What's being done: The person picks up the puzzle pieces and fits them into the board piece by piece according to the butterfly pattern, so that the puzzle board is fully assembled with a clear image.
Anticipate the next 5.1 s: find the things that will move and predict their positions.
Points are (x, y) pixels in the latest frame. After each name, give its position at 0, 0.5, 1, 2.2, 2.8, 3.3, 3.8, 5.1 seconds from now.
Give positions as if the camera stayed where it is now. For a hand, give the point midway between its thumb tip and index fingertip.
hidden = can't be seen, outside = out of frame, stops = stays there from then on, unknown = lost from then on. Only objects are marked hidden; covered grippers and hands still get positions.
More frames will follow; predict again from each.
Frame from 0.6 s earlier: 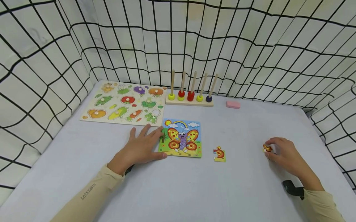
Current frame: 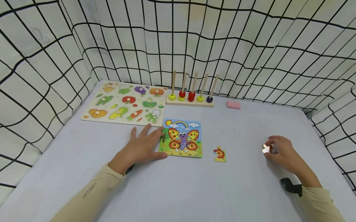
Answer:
puzzle piece with purple butterfly body: (269, 149) (270, 148) (270, 149) (249, 147) (228, 146) (214, 146) (199, 147) (180, 145)
right hand: (258, 150) (256, 149) (258, 149) (242, 144) (222, 144) (208, 144) (192, 144) (173, 144)

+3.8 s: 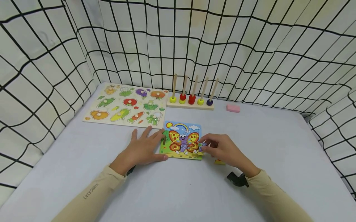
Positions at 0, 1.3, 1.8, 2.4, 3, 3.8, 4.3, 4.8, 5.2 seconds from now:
puzzle piece with purple butterfly body: (199, 149) (180, 147) stops
right hand: (193, 146) (174, 145) (175, 145) (175, 145) (193, 144) (210, 160) (210, 162) (209, 160) (208, 158)

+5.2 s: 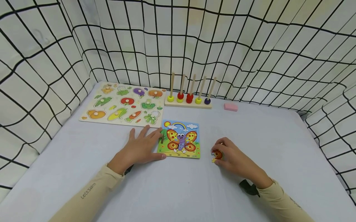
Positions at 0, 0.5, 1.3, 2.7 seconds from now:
puzzle piece with orange butterfly wing: (217, 156) (216, 156) (203, 148) hidden
right hand: (206, 157) (207, 153) (196, 145) unknown

